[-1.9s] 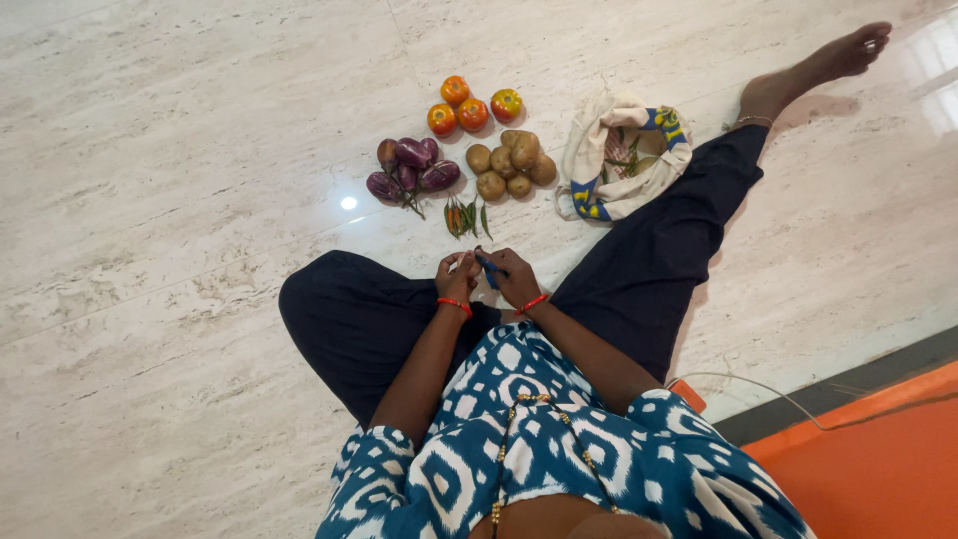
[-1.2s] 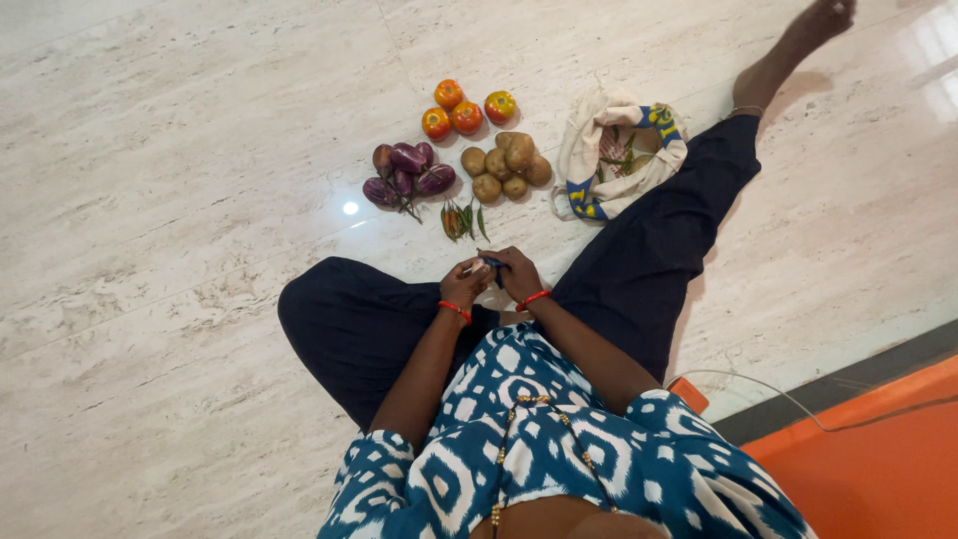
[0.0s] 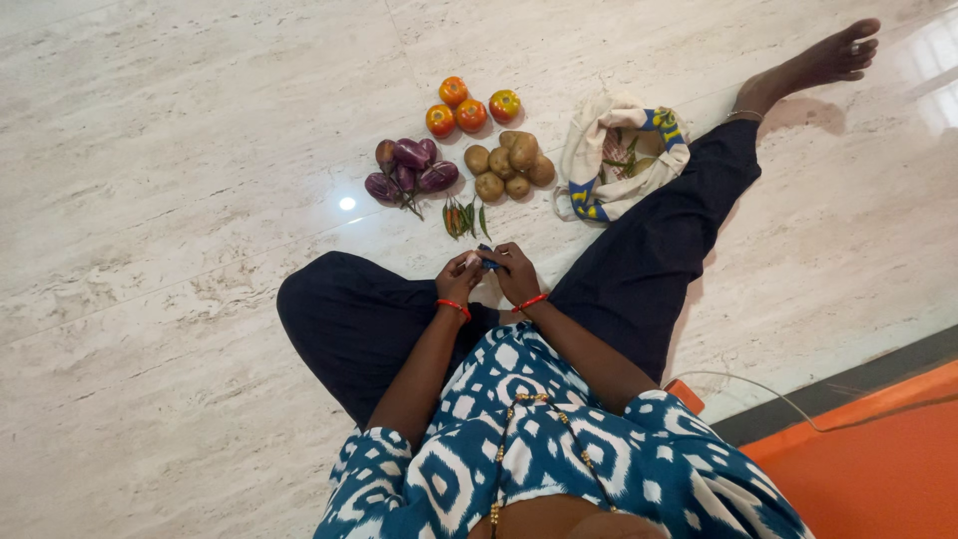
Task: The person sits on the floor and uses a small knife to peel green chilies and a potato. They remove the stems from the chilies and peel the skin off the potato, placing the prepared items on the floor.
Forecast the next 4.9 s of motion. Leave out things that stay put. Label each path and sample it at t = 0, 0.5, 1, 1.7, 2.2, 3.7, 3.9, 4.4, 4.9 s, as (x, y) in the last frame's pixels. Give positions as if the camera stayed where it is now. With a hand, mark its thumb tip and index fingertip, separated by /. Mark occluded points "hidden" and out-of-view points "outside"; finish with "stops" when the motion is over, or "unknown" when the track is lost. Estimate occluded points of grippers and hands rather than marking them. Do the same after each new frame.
small pale pinkish vegetable: (473, 259) (475, 263) (473, 262) (482, 261) (490, 261) hidden (490, 275) (486, 269) (482, 266)
left hand: (477, 260)/(473, 252) (478, 263)/(474, 258) (479, 260)/(466, 254) (472, 259)/(464, 250) (472, 256)/(479, 247) (476, 257)/(478, 262) (482, 261)/(489, 269) (473, 254)/(486, 261) (469, 252)/(482, 260)
right hand: (499, 269)/(481, 251) (498, 266)/(483, 251) (493, 267)/(485, 250) (475, 281)/(470, 250) (478, 271)/(481, 252) (475, 284)/(479, 246) (478, 283)/(478, 255) (475, 280)/(478, 250) (483, 270)/(483, 244)

